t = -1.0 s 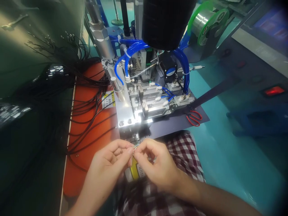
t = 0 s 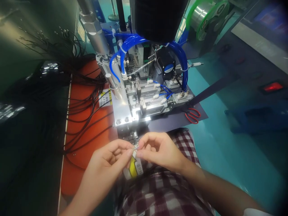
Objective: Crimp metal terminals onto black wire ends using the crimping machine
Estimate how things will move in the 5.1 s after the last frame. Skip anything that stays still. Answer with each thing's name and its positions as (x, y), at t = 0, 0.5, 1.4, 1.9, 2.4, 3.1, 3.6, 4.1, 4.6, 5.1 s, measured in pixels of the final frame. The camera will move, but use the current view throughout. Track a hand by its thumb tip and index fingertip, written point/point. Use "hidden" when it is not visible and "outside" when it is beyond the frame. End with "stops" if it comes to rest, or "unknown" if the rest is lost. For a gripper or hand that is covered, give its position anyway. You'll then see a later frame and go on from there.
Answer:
black wire with metal tip: (135, 148) (135, 150) (134, 150) (133, 148) (132, 148) (132, 149) (134, 137) (134, 135) stops
left hand: (136, 149)/(133, 152) (135, 150)/(132, 157) (134, 151)/(131, 157) (134, 148)/(130, 154) (133, 148)/(130, 154) (133, 147)/(131, 153) (129, 144)/(131, 143) (124, 143)/(132, 139) (123, 146)/(133, 136) (120, 147)/(134, 136)
right hand: (130, 161)/(139, 153) (134, 157)/(138, 151) (136, 144)/(138, 148) (130, 151)/(136, 150) (133, 149)/(136, 149) (133, 146)/(136, 149) (138, 136)/(142, 140) (138, 133)/(142, 137) stops

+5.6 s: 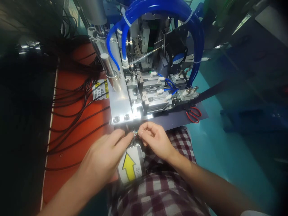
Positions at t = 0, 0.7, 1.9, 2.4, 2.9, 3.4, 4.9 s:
left hand: (115, 150)/(133, 134) (117, 150)/(132, 136) (117, 150)/(131, 135) (118, 148)/(132, 134) stops

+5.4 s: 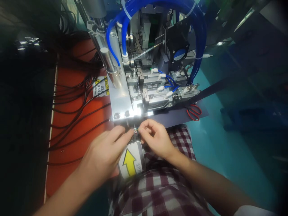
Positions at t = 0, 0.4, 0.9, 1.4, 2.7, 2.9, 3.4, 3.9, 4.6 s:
left hand: (119, 145)/(131, 133) (119, 142)/(132, 132) (119, 143)/(132, 132) (121, 141)/(133, 132) stops

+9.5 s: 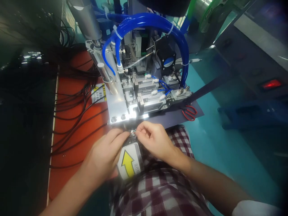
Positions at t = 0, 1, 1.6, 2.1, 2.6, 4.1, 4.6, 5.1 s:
black wire with metal tip: (132, 132) (130, 133) (116, 140) (108, 143) (101, 130) hidden hidden hidden
black wire with metal tip: hidden hidden hidden hidden hidden hidden (121, 166) (133, 148)
left hand: (121, 140)/(128, 135) (116, 141)/(126, 136) (96, 152)/(100, 150) (79, 161)/(97, 144) (82, 151)/(95, 133) (7, 195)/(22, 185) (115, 179)/(121, 151) (134, 156)/(134, 148)
right hand: (139, 133)/(138, 138) (135, 129)/(139, 136) (134, 129)/(140, 136) (138, 127)/(141, 136) (162, 142)/(160, 148) (144, 182)/(140, 177) (128, 167)/(125, 161) (136, 146)/(139, 152)

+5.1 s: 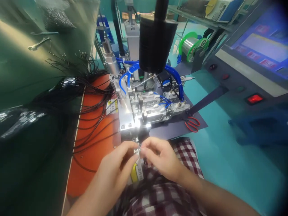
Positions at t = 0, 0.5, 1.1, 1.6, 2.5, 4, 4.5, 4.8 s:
left hand: (138, 158)/(138, 152) (137, 152)/(135, 152) (133, 149)/(132, 155) (134, 152)/(132, 160) (135, 150)/(132, 159) (137, 152)/(133, 157) (134, 151)/(132, 158) (135, 151)/(132, 157)
right hand: (139, 149)/(142, 155) (136, 152)/(138, 156) (138, 152)/(140, 158) (137, 155)/(138, 162) (137, 155)/(140, 157) (138, 153)/(140, 162) (139, 149)/(140, 152) (135, 154)/(137, 154)

